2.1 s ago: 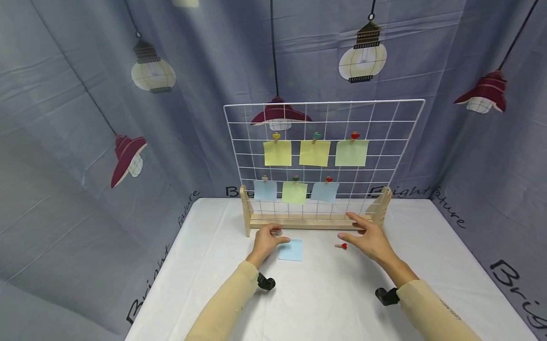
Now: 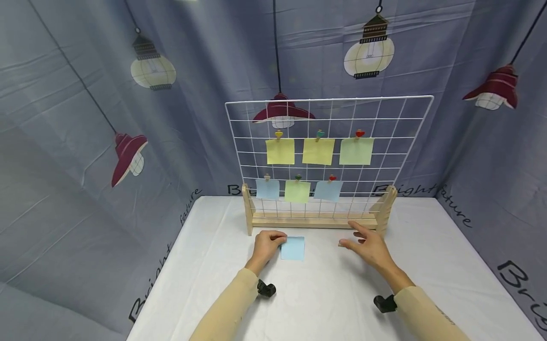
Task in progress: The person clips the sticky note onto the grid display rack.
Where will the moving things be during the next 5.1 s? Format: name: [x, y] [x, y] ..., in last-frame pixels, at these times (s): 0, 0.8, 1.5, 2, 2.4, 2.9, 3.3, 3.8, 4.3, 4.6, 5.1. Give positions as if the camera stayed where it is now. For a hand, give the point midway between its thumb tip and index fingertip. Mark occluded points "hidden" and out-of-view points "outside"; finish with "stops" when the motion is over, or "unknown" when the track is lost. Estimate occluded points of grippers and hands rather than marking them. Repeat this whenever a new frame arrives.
light blue sticky note: [293, 248] [296, 244] [299, 243] [300, 242] [301, 242] [300, 244] [299, 244] [301, 242] [305, 243] [307, 240] [312, 236]
left hand: [294, 238] [295, 231] [297, 229] [299, 229] [300, 229] [299, 231] [298, 230] [300, 229] [303, 228] [306, 226] [311, 222]
right hand: [352, 230] [354, 236] [356, 240] [356, 241] [355, 241] [350, 242] [351, 243] [351, 246] [353, 248] [354, 248] [359, 244]

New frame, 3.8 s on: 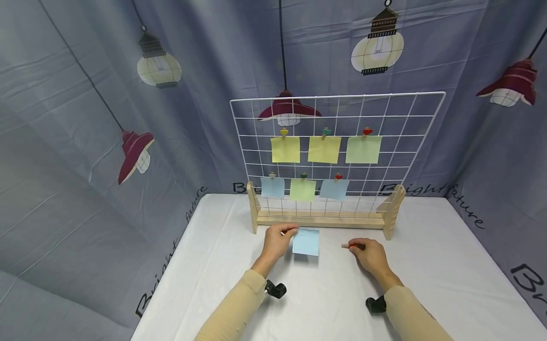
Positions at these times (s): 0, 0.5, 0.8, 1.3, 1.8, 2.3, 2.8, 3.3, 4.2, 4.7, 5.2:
light blue sticky note: [306, 242] [310, 242] [312, 239] [317, 236] [323, 233] [330, 230] [334, 227] [337, 226] [345, 220] [359, 213] [366, 207]
small wooden clip with red heart: [349, 246] [349, 247] [351, 247] [356, 242] [357, 235] [360, 229] [365, 222] [368, 217] [371, 205] [376, 198] [381, 191]
left hand: [305, 228] [308, 228] [311, 225] [316, 221] [322, 218] [328, 215] [332, 213] [336, 212] [346, 205] [357, 200] [363, 195]
right hand: [357, 246] [359, 248] [360, 248] [366, 244] [366, 235] [369, 228] [372, 221] [375, 216] [381, 203] [386, 196] [390, 190]

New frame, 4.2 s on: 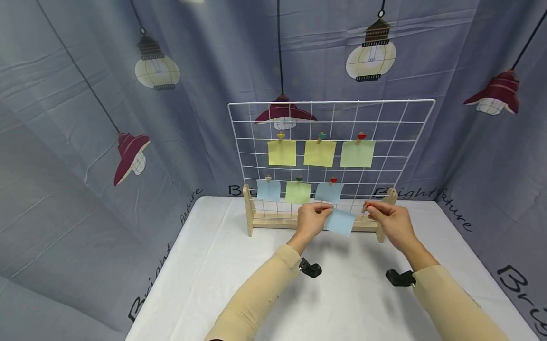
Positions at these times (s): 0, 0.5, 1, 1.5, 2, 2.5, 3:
light blue sticky note: [339, 223] [354, 215] [360, 209] [363, 200] [365, 198] stops
small wooden clip with red heart: [365, 207] [370, 201] [375, 194] [374, 189] [375, 184] [373, 183] [369, 181]
left hand: [341, 207] [352, 202] [357, 197] [362, 190] [362, 187] stops
right hand: [374, 205] [379, 199] [383, 193] [384, 187] [384, 183] [383, 181] [379, 180]

